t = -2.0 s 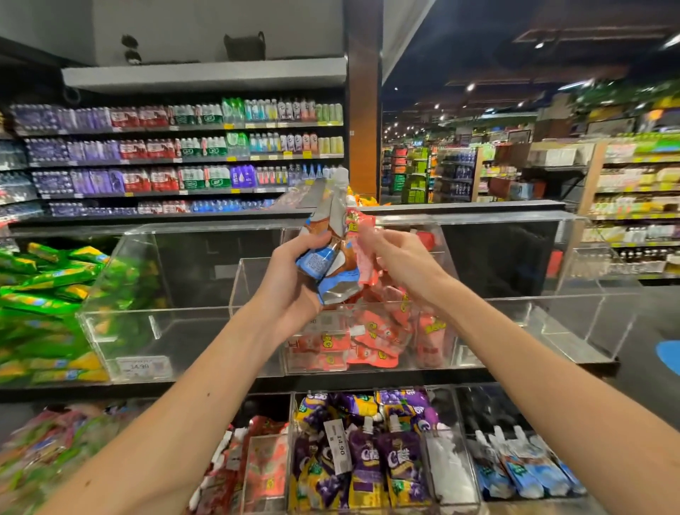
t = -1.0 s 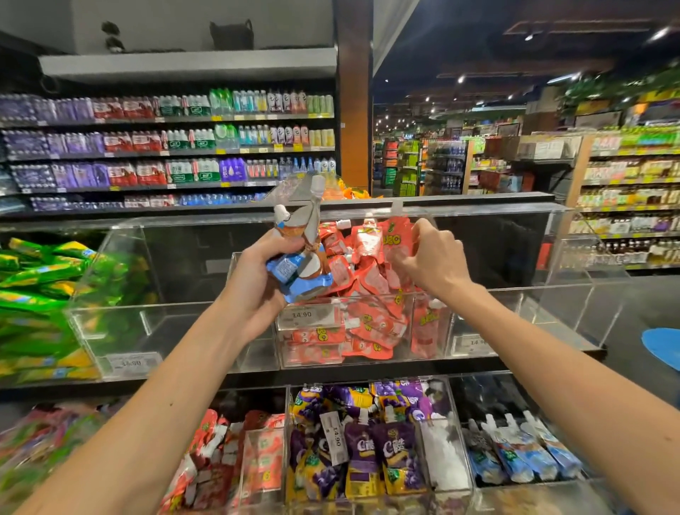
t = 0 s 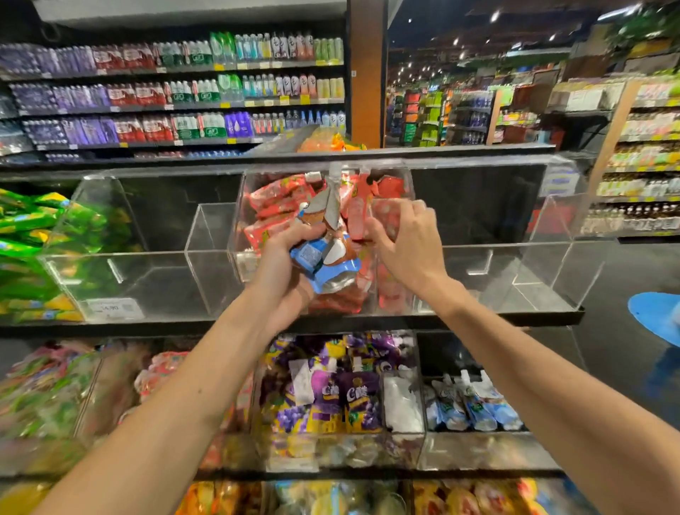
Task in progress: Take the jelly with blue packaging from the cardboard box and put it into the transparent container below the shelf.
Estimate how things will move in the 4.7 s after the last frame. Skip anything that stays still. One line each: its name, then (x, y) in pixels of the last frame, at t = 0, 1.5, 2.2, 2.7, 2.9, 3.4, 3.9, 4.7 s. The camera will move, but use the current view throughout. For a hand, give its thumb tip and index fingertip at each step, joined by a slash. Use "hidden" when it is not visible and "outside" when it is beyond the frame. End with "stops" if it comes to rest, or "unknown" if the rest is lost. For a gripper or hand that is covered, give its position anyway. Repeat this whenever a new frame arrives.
bunch of blue jelly pouches: (325, 244) (491, 388) (454, 394) (519, 397) (519, 397) hidden hidden hidden
left hand: (325, 228)/(338, 229) (463, 384)/(456, 374) (426, 385)/(420, 377) (502, 374)/(512, 382) outside outside outside outside
right hand: (370, 217)/(386, 206) (497, 378)/(505, 378) (448, 387)/(461, 382) (521, 391)/(528, 402) outside outside outside outside

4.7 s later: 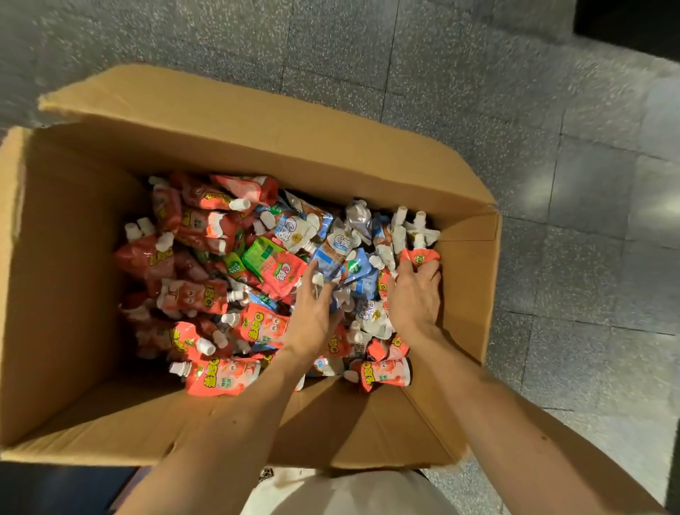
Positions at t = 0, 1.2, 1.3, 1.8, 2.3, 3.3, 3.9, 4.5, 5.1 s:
red jelly pouch: hidden (209, 479) outside hidden hidden hidden hidden hidden hidden
left hand: (340, 311)/(334, 288) outside outside unknown
right hand: (394, 279)/(408, 262) (130, 501)/outside outside unknown

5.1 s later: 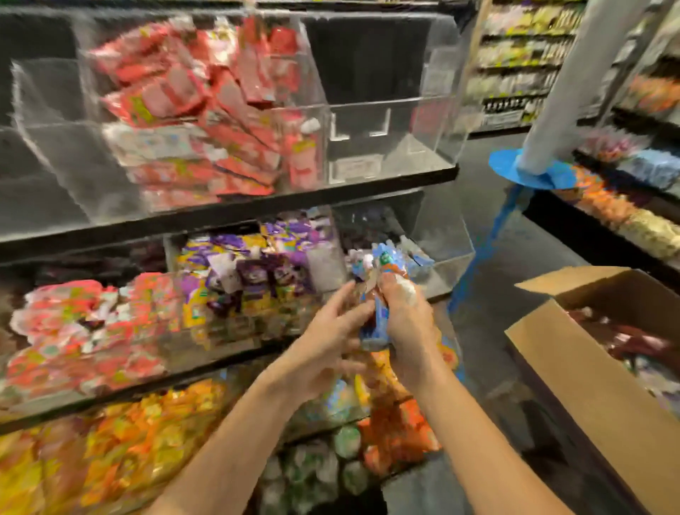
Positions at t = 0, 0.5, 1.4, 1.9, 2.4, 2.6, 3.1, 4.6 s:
bunch of blue jelly pouches: (380, 292) (396, 269) (387, 260) (386, 265) (385, 263) (385, 263) hidden hidden
left hand: (381, 310)/(377, 288) (390, 275)/(380, 275) (390, 250)/(369, 254) (382, 248)/(375, 251) (551, 284)/(561, 280) outside outside (678, 411)/(665, 406)
right hand: (381, 270)/(372, 284) (415, 271)/(432, 264) (403, 235)/(412, 235) (396, 242)/(396, 239) (569, 312)/(562, 318) (672, 370)/(665, 364) outside outside

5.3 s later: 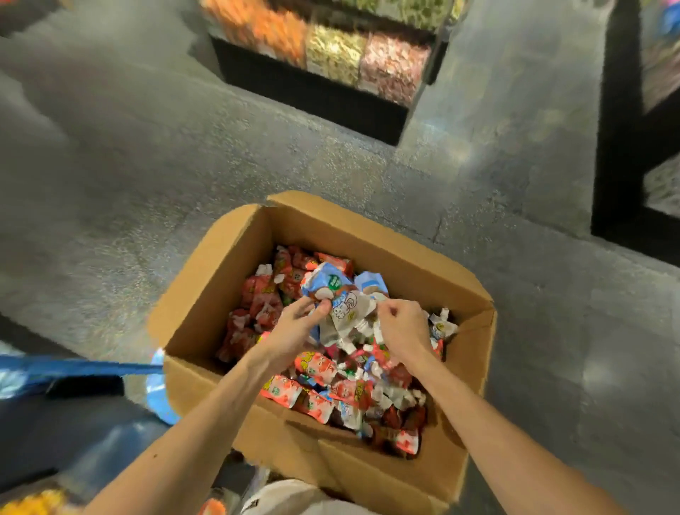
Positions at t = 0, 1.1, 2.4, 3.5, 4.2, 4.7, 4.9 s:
bunch of blue jelly pouches: (342, 303) hidden hidden hidden hidden outside outside

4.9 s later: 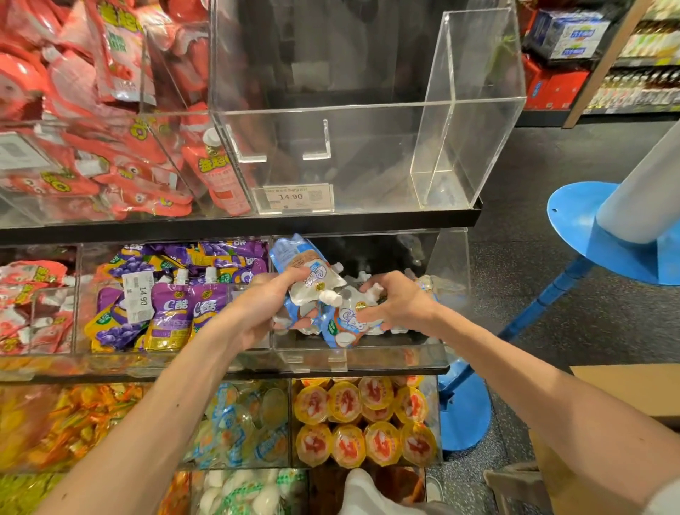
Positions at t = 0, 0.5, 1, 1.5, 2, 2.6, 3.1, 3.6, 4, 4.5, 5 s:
bunch of blue jelly pouches: (317, 292) (289, 278) (293, 278) (326, 297) (319, 301) (303, 302) (352, 317) (353, 327) (347, 329) stops
left hand: (310, 272)/(313, 287) (290, 269)/(295, 277) (296, 270)/(301, 278) (336, 266)/(336, 303) (302, 292)/(311, 288) (294, 291)/(288, 274) (328, 314)/(352, 300) (317, 324)/(328, 329) (297, 321)/(315, 316) (328, 339)/(325, 314) (330, 338)/(327, 315)
right hand: (356, 318)/(358, 294) (311, 334)/(315, 325) (334, 313)/(326, 303) (344, 296)/(330, 265) (334, 299)/(350, 318) (318, 326)/(319, 318) (393, 326)/(392, 323) (379, 335)/(375, 312) (368, 329)/(376, 314) (365, 327)/(373, 314) (363, 330)/(370, 314)

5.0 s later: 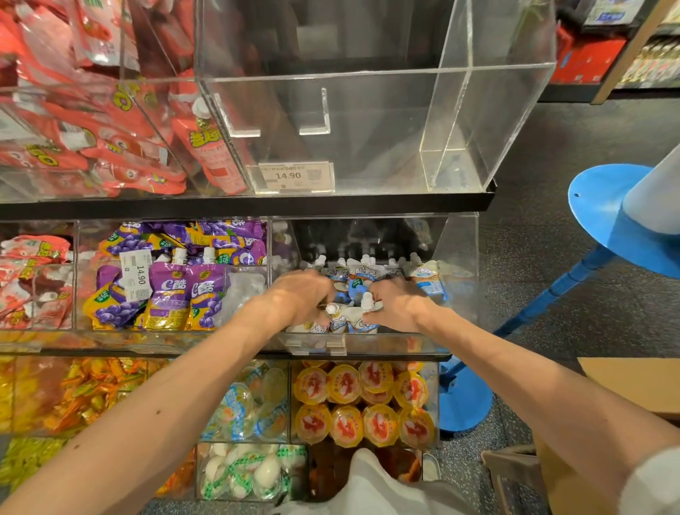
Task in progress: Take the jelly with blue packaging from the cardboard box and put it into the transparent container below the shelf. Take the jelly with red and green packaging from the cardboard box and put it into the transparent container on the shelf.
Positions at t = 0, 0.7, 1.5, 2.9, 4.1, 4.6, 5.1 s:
left hand: (329, 323)/(328, 299) outside outside outside outside outside outside
right hand: (364, 315)/(372, 299) (672, 475)/(671, 475) outside outside outside outside outside

